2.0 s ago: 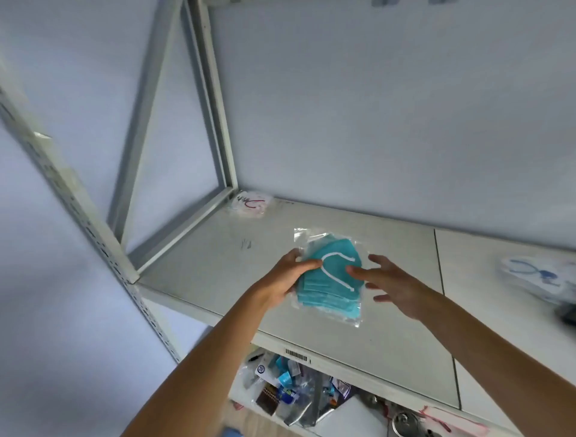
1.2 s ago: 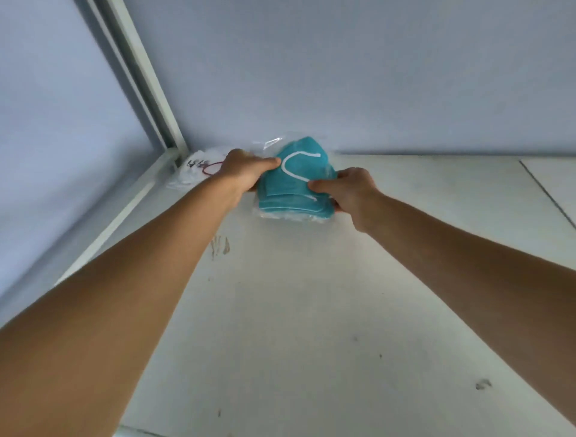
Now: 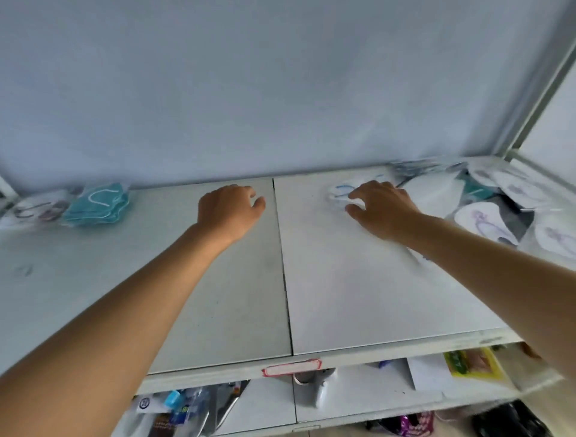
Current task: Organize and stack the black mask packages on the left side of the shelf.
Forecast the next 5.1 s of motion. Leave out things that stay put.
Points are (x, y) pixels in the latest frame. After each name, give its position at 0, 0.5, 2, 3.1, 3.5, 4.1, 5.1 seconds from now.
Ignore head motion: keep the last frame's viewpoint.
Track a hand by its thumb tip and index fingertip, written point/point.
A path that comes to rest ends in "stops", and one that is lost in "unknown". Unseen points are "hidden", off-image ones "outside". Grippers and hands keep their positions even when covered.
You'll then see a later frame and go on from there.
long white mask package: (434, 192) (434, 192) (448, 201) (377, 211) (373, 191) stops
long black mask package: hidden hidden hidden (419, 200) (413, 206) (382, 191) (344, 219)
bunch of long black mask packages: hidden hidden hidden (504, 141) (504, 141) (504, 141) (471, 153)
left hand: (261, 194)/(253, 195) (343, 177)/(327, 181) (442, 195)/(437, 201) (374, 190)/(363, 176) (413, 195)/(399, 193) (383, 178)/(377, 179) (345, 207)/(336, 209)
right hand: (347, 203)/(347, 193) (431, 202)/(427, 192) (449, 189)/(459, 182) (437, 185)/(453, 187) (425, 197)/(441, 193) (430, 196)/(432, 196) (402, 191)/(406, 186)

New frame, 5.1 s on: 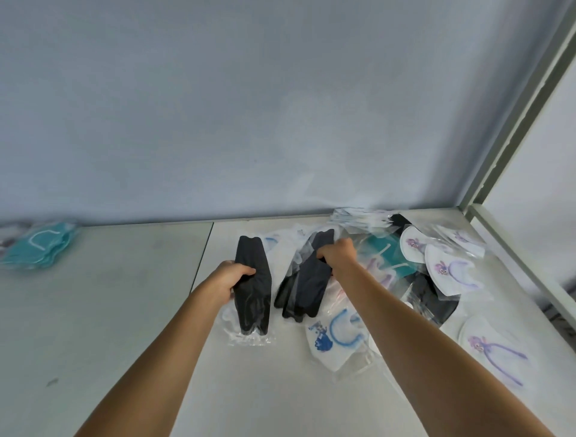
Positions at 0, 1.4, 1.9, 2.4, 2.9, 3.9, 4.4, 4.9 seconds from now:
long black mask package: (253, 286) (271, 278) (279, 281) (287, 284) (295, 286) (268, 289) (288, 273) (285, 272)
long black mask package: (400, 223) (400, 223) (400, 223) (400, 223) (400, 223) (429, 223) (340, 236) (287, 276)
left hand: (255, 273)/(252, 270) (260, 236)/(257, 242) unknown
right hand: (321, 257)/(331, 250) (403, 219)/(391, 211) unknown

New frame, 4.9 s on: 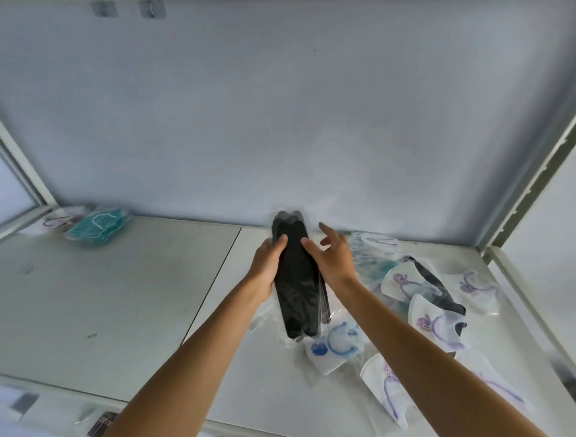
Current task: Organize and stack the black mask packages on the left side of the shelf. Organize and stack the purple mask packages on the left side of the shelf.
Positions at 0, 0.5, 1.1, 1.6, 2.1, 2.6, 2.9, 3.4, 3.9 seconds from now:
long black mask package: (297, 275) (297, 281) (170, 290) (103, 271) (134, 259) (142, 245) (138, 236) stops
long black mask package: (298, 278) (298, 284) (146, 297) (69, 275) (116, 258) (127, 244) (119, 245) stops
left hand: (287, 235)/(289, 244) (282, 244)/(279, 257) (146, 251)/(150, 258) (85, 235)/(86, 243) (126, 232)/(115, 241) (136, 221)/(127, 216) (133, 219)/(134, 217) (159, 263)/(157, 263) (204, 259)/(192, 268)
right hand: (302, 237)/(317, 223) (299, 291)/(307, 268) (154, 310)/(171, 281) (68, 284)/(98, 262) (117, 267)/(133, 254) (127, 243)/(141, 243) (143, 238)/(158, 237) (226, 272)/(243, 256) (284, 285)/(299, 269)

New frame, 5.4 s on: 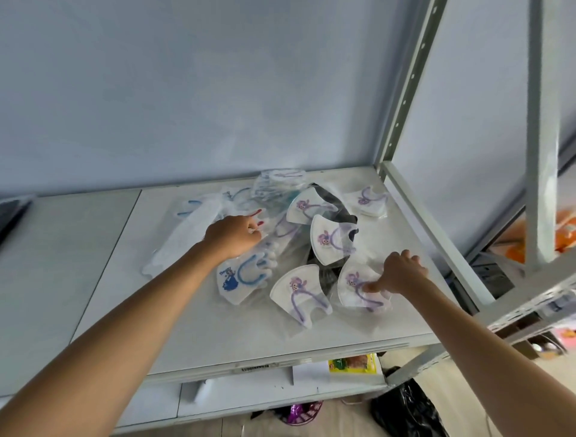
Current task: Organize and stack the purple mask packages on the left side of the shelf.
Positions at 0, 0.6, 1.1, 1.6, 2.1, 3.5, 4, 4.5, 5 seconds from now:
white mask package with purple loops: (362, 288) (398, 257) (280, 260) (260, 254) (249, 231) (202, 220) (197, 212) (208, 206) (206, 210)
white mask package with purple loops: (301, 294) (301, 294) (301, 294) (305, 299) (296, 266) (210, 222) (206, 215) (218, 210) (217, 211)
white mask package with purple loops: (332, 240) (332, 240) (332, 240) (332, 240) (332, 240) (334, 201) (291, 216) (291, 218) (285, 155)
white mask package with purple loops: (309, 207) (309, 207) (309, 207) (309, 207) (309, 207) (309, 207) (289, 217) (288, 219) (281, 157)
left hand: (256, 228)/(258, 228) (261, 232)/(264, 229) (277, 229)/(281, 240) (258, 245)/(259, 240) (248, 228)/(249, 218) (198, 217)/(201, 215) (197, 209)/(199, 207) (208, 205)/(210, 202) (206, 206)/(208, 204)
right hand: (357, 285)/(392, 263) (406, 259)/(417, 239) (297, 265)/(310, 240) (317, 286)/(344, 271) (307, 266)/(320, 254) (353, 190)/(358, 197) (305, 208)/(316, 195) (304, 200)/(304, 191) (301, 152)/(306, 150)

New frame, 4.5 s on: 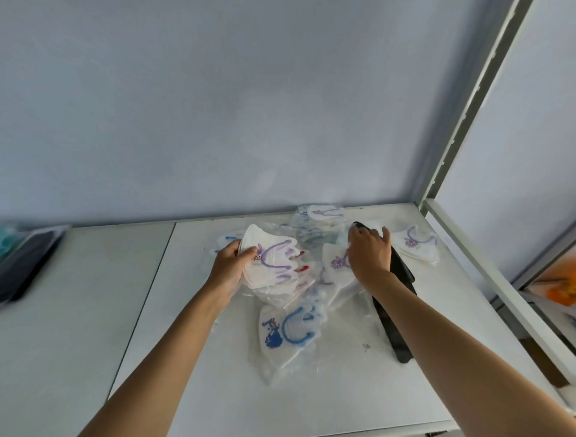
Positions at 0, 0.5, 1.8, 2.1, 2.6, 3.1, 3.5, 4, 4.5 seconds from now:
white mask package with purple loops: (271, 259) (270, 263) (307, 262) (315, 272) (312, 289) (288, 291) (277, 282) (279, 294) (250, 287)
white mask package with purple loops: (339, 262) (342, 199) (355, 269) (350, 284) (345, 298) (314, 298) (294, 291) hidden hidden
white mask package with purple loops: (337, 264) (338, 201) (334, 264) hidden hidden hidden hidden hidden hidden
white mask package with purple loops: (418, 242) (418, 242) (418, 242) (418, 242) (411, 240) (429, 260) (444, 210) (295, 280) (261, 276)
left hand: (256, 248)/(258, 244) (256, 250)/(256, 247) (314, 261)/(318, 250) (324, 265)/(318, 255) (305, 280)/(302, 270) (282, 285)/(276, 273) (269, 278)/(266, 267) (275, 279)/(264, 273) (243, 277)/(242, 270)
right hand: (353, 243)/(352, 232) (356, 195)/(364, 194) (354, 248)/(360, 241) (347, 246)/(357, 245) (408, 244)/(416, 238) (419, 269)/(425, 258) (445, 210)/(460, 200) (298, 265)/(312, 247) (335, 274)/(344, 266)

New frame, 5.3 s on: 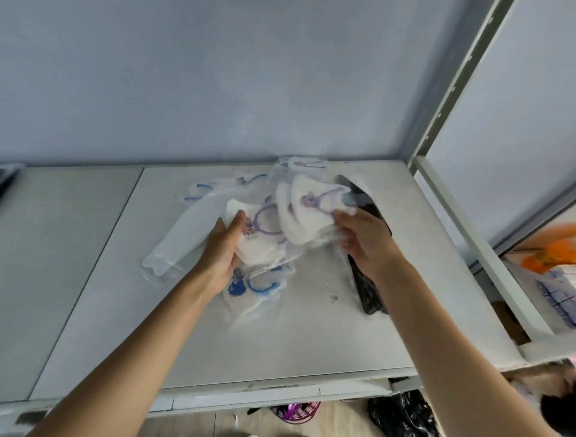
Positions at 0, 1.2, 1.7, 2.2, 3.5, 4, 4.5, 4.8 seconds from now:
white mask package with purple loops: (256, 232) (223, 230) (224, 230) (241, 217) (7, 219) (40, 190) (15, 190) (15, 190)
white mask package with purple loops: (315, 207) (224, 214) (222, 216) (241, 207) hidden hidden hidden hidden
white mask package with purple loops: (304, 166) (301, 168) (306, 189) (284, 165) (9, 213) (42, 188) (18, 188) (18, 188)
left hand: (243, 212)/(252, 214) (215, 220)/(217, 209) (213, 222)/(215, 209) (228, 210)/(232, 201) (12, 211)/(11, 208) (38, 180)/(17, 171) (1, 180)/(11, 177) outside
right hand: (333, 214)/(335, 213) (308, 168)/(332, 164) (313, 187)/(316, 174) (295, 166)/(295, 169) (31, 226)/(46, 216) (55, 199)/(82, 182) (73, 202)/(83, 190) (85, 208)/(97, 199)

